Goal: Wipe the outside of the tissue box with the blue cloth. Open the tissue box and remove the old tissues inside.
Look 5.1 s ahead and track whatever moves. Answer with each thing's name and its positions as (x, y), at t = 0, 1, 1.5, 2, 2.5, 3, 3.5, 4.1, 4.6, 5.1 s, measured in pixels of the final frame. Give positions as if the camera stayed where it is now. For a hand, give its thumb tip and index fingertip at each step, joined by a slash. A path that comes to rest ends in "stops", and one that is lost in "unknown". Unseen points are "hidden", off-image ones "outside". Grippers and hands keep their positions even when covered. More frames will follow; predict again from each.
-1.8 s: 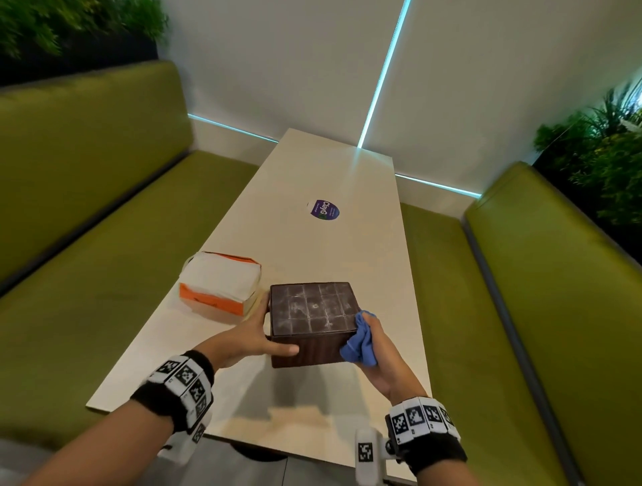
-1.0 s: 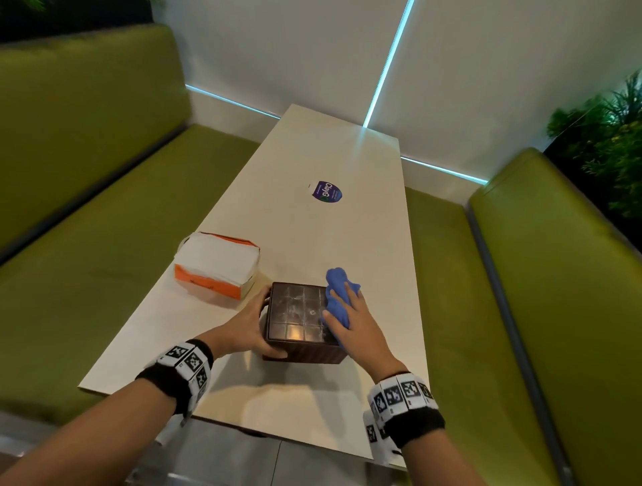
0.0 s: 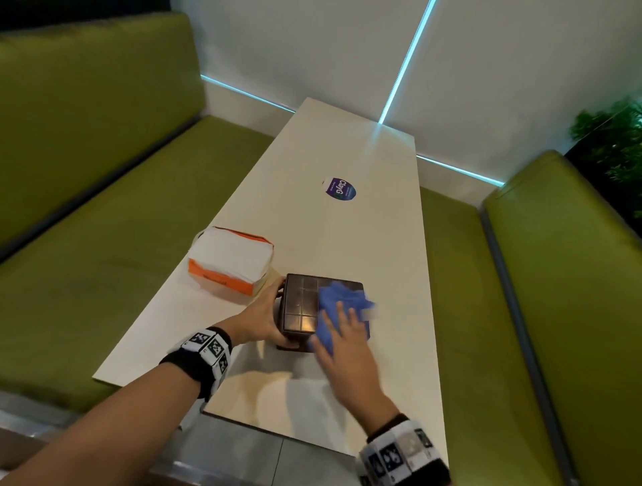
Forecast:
brown woven tissue box: (304, 340) (311, 340) (312, 342) (322, 339) (319, 337) (316, 332) (320, 332) (322, 321) (322, 293) (322, 293)
dark brown tissue box lid: (315, 306) (316, 305) (317, 306) (320, 303) (319, 301) (317, 298) (320, 296) (327, 278) (383, 259) (317, 387)
blue cloth: (343, 307) (354, 285) (357, 286) (366, 301) (385, 320) (380, 335) stops
left hand: (299, 345)/(293, 285) (295, 349)/(296, 289) (293, 352)/(292, 292) (296, 348)/(299, 285) (288, 346)/(286, 272) (287, 335)/(282, 263) (293, 339)/(292, 274) (292, 322)/(285, 266) (257, 333)/(259, 301) (253, 343)/(261, 319)
right hand: (310, 337)/(319, 305) (325, 306)/(340, 283) (331, 302)/(343, 281) (353, 306)/(353, 291) (359, 347)/(369, 321) (337, 340)/(335, 266) (342, 335)/(338, 266) (340, 317)/(348, 251) (393, 284)/(369, 270) (338, 368)/(337, 361)

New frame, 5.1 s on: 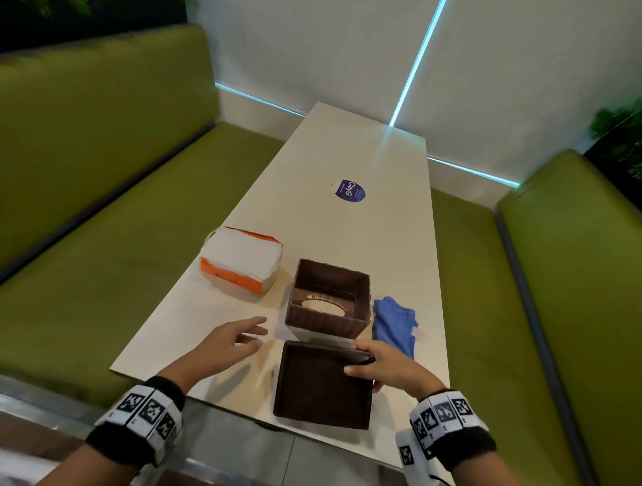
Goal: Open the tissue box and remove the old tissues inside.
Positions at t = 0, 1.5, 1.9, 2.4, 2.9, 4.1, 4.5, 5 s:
dark brown tissue box lid: (324, 384) (312, 389) stops
stack of white tissues: (242, 252) (255, 252) (245, 269) (247, 268) (244, 269) (257, 240) (322, 265) (336, 290)
left hand: (261, 340)/(269, 317) (231, 251)/(250, 238) (239, 261)/(239, 249) (236, 272)/(241, 251) (236, 276)/(234, 257) (234, 218)/(224, 203) (286, 250)/(296, 246) (312, 289)/(322, 276)
right hand: (345, 366)/(344, 359) (249, 280)/(248, 277) (256, 269)/(258, 251) (250, 278)/(265, 253) (254, 273)/(260, 256) (282, 231)/(288, 234) (350, 261)/(345, 258) (360, 294)/(360, 284)

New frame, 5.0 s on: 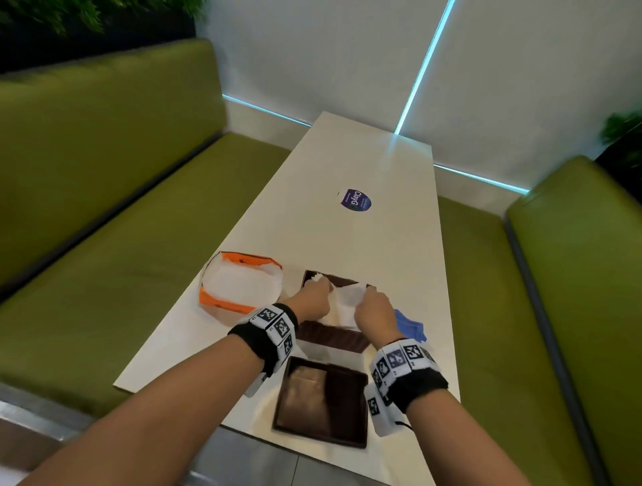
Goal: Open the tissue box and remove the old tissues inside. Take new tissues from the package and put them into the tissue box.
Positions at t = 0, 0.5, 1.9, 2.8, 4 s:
stack of white tissues: (342, 304) (338, 303) (289, 299) stops
thick stack of white tissues: (242, 283) (242, 283) (241, 289) (234, 300) (228, 272)
orange tissue package: (241, 288) (241, 288) (241, 288) (220, 311) (218, 306)
left hand: (317, 302)/(328, 289) (315, 301)/(317, 292) (245, 288)/(244, 285) (236, 320)/(239, 298) (227, 286)/(233, 255)
right hand: (367, 307)/(366, 297) (355, 312)/(361, 302) (258, 303)/(248, 290) (248, 312)/(263, 288) (264, 307)/(272, 289)

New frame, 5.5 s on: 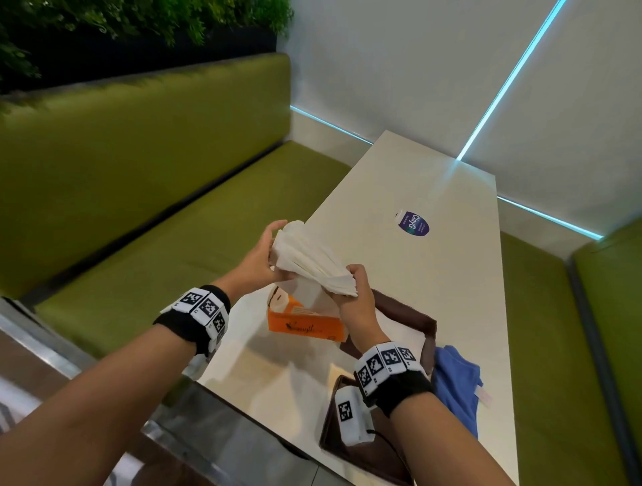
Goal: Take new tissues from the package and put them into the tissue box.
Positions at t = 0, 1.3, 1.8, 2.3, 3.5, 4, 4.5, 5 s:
thick stack of white tissues: (313, 260) (344, 255) (395, 294) (403, 308) (395, 330) (390, 321) (385, 356) (373, 339)
left hand: (298, 277)/(288, 224) (308, 240)/(295, 215) (355, 275)/(348, 268) (371, 277)/(368, 287) (373, 286)/(351, 263) (381, 297)/(336, 277) (403, 320)/(354, 275) (378, 297)/(345, 286)
right hand: (326, 284)/(339, 273) (361, 258)/(364, 243) (421, 293)/(423, 280) (443, 309)/(439, 297) (430, 327)/(423, 316) (417, 333)/(417, 320) (401, 330)/(394, 321) (380, 341)/(381, 336)

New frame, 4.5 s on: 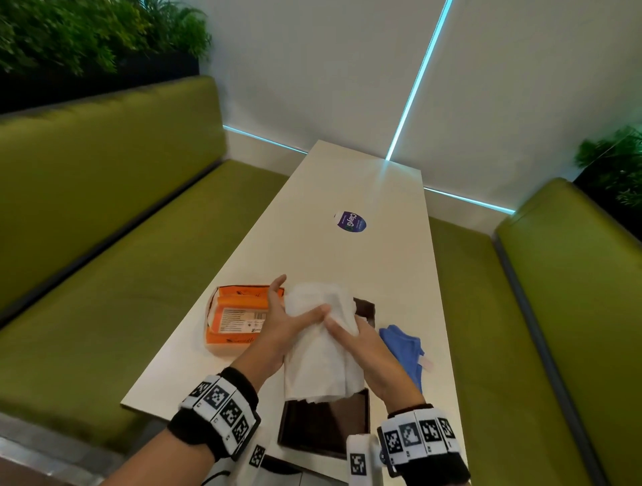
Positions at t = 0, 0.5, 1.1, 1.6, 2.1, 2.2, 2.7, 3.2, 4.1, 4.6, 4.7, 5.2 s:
thick stack of white tissues: (321, 341) (311, 328) (333, 326) (330, 339) (340, 309) (339, 310) (340, 310) (343, 317) stops
left hand: (330, 304)/(287, 274) (309, 289)/(282, 285) (294, 308)/(301, 305) (305, 320)/(310, 306) (320, 304)/(326, 286) (319, 305)/(324, 287) (317, 310)/(310, 291) (320, 295)/(333, 275) (306, 320)/(319, 309) (305, 319)/(316, 313) (301, 314)/(316, 310) (306, 319)/(319, 314)
right hand: (329, 313)/(326, 308) (313, 327)/(320, 326) (365, 316)/(382, 309) (351, 333)/(350, 314) (353, 326)/(368, 291) (350, 327)/(365, 293) (350, 331)/(356, 302) (365, 318)/(363, 293) (362, 340)/(361, 331) (358, 340)/(360, 330) (357, 340)/(362, 325) (360, 328)/(362, 309)

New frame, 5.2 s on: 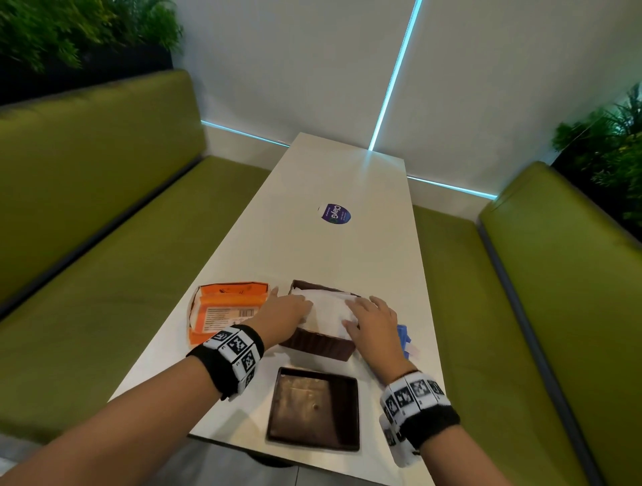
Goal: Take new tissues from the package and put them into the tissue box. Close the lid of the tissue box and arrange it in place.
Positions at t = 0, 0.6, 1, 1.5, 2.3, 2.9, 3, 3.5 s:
brown woven tissue box: (321, 336) (321, 336) (321, 336) (321, 336) (322, 324) (322, 312) (322, 314) (319, 318)
dark brown tissue box lid: (313, 408) (317, 423) (312, 381) (324, 309) stops
left hand: (290, 313)/(304, 308) (310, 431)/(319, 402) (287, 370)/(290, 361) (308, 283)/(296, 267) (305, 287)/(298, 282) (303, 283)/(297, 278) (304, 285)/(294, 278) (305, 287)/(308, 303)
right hand: (345, 319)/(346, 301) (317, 481)/(321, 471) (329, 383)/(345, 383) (354, 288)/(361, 287) (351, 294)/(358, 296) (355, 290)/(358, 294) (353, 295)/(359, 297) (350, 296)/(340, 305)

